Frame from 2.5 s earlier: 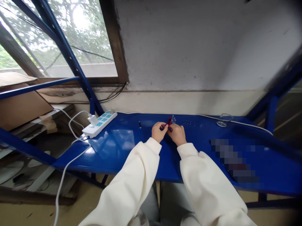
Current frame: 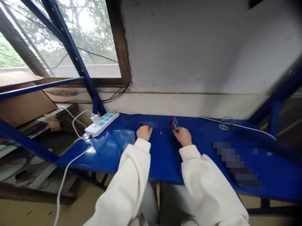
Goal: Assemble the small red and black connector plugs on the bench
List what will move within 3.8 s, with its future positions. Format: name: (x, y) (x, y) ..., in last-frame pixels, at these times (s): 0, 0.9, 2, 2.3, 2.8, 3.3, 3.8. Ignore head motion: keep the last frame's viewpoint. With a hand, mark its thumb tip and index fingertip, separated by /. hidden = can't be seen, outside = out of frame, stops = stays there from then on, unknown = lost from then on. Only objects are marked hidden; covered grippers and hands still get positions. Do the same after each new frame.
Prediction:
red connector plug: (172, 125) (171, 123) (164, 125) (166, 126) (166, 127) (161, 125) (150, 126)
left hand: (152, 128)/(150, 131) (170, 124)/(170, 124) (162, 125)/(161, 124) (163, 126)/(162, 125) (165, 127)/(164, 126) (163, 127)/(162, 130) (151, 127)/(150, 130)
right hand: (174, 131)/(174, 133) (175, 128)/(177, 128) (169, 130)/(169, 131) (170, 130)/(170, 131) (167, 128)/(168, 130) (164, 130)/(164, 130) (164, 131)/(163, 130)

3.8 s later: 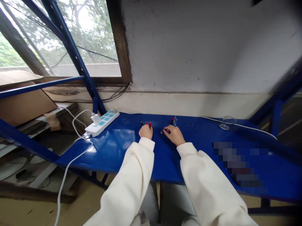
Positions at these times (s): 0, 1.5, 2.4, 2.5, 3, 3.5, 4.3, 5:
black connector plug: (174, 122) (174, 123) (167, 124) (166, 125) (164, 124) (164, 125) (166, 126) (162, 125)
left hand: (151, 127)/(150, 129) (169, 129)/(169, 125) (167, 125)/(167, 124) (166, 126)/(166, 125) (161, 125)/(160, 124) (162, 124)/(160, 124) (165, 125)/(163, 124) (164, 127)/(163, 130)
right hand: (164, 130)/(164, 130) (175, 126)/(177, 126) (175, 125)/(176, 125) (175, 125)/(176, 126) (169, 129)/(169, 130) (169, 129)/(169, 130) (168, 128)/(168, 129) (166, 129)/(166, 129)

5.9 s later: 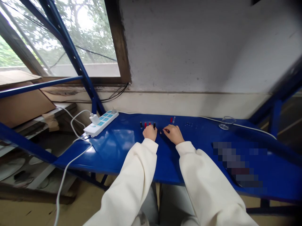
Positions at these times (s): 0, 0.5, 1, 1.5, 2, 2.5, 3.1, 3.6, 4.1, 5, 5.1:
red connector plug: (171, 120) (171, 120) (171, 120) (171, 120) (168, 123) (165, 128) (166, 125) (164, 127) (163, 129) (160, 126) (160, 126)
left hand: (155, 128)/(154, 129) (155, 128)/(154, 129) (156, 128)/(154, 130) (162, 129)/(160, 133) (164, 128)/(164, 121) (164, 128)/(165, 126) (163, 126)/(163, 124) (165, 128)/(165, 127) (164, 129)/(163, 129) (160, 132)/(160, 133) (161, 132)/(160, 133)
right hand: (165, 130)/(164, 131) (169, 128)/(169, 130) (174, 127)/(175, 125) (170, 122)/(174, 123) (169, 125)/(170, 126) (167, 128)/(166, 129) (169, 128)/(167, 126) (167, 129)/(164, 125) (165, 131)/(163, 130) (161, 130)/(161, 129) (161, 130)/(161, 128)

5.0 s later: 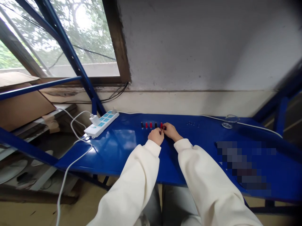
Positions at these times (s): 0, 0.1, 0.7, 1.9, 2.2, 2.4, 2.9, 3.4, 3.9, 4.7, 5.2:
red connector plug: (161, 126) (162, 126) (162, 125) (162, 125) (162, 125) (162, 125) (162, 125) (169, 126) (165, 125) (165, 128) (167, 127)
left hand: (162, 132)/(161, 133) (162, 132)/(161, 133) (164, 133)/(163, 135) (164, 131)/(163, 132) (164, 128)/(160, 119) (164, 128)/(160, 118) (163, 126)/(163, 124) (167, 126)/(166, 125) (162, 123)/(162, 128) (164, 124)/(164, 126) (166, 126)/(167, 128)
right hand: (162, 130)/(162, 129) (163, 130)/(162, 128) (168, 131)/(168, 133) (168, 132)/(168, 133) (168, 132)/(168, 133) (168, 132)/(168, 133) (168, 132)/(168, 133) (174, 123)/(172, 130) (170, 124)/(169, 127) (167, 126)/(166, 129) (166, 132)/(167, 133)

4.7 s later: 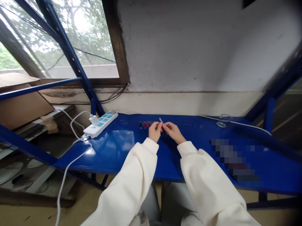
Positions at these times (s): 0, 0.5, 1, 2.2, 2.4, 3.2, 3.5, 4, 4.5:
red connector plug: (162, 127) (164, 126) (165, 126) (171, 118) stops
left hand: (162, 123)/(162, 125) (163, 125)/(165, 127) (162, 125)/(163, 125) (166, 131)/(168, 131) (166, 131)/(168, 131) (165, 131)/(167, 131) (165, 130)/(167, 131) (163, 130)/(164, 125) (157, 127)/(152, 119)
right hand: (164, 125)/(164, 127) (163, 131)/(165, 132) (164, 128)/(165, 128) (170, 121)/(172, 121) (170, 121)/(172, 121) (172, 122)/(172, 121) stops

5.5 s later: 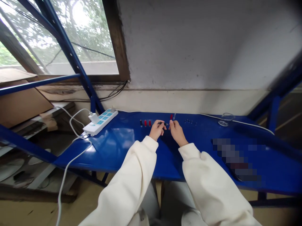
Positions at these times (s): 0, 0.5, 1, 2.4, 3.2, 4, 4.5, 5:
black connector plug: (164, 124) (166, 124) (167, 123) (164, 126) (171, 123) (171, 119) stops
left hand: (164, 123)/(164, 122) (165, 123)/(164, 122) (163, 121)/(162, 121) (164, 122)/(163, 123) (162, 124)/(163, 126) (165, 126)/(166, 129) (165, 127)/(167, 130) (162, 125)/(161, 120)
right hand: (171, 122)/(169, 125) (171, 121)/(170, 129) (170, 124)/(168, 125) (165, 127)/(165, 127) (170, 125)/(172, 127) (172, 120)/(173, 121) (174, 122)/(174, 121) (172, 121)/(175, 122)

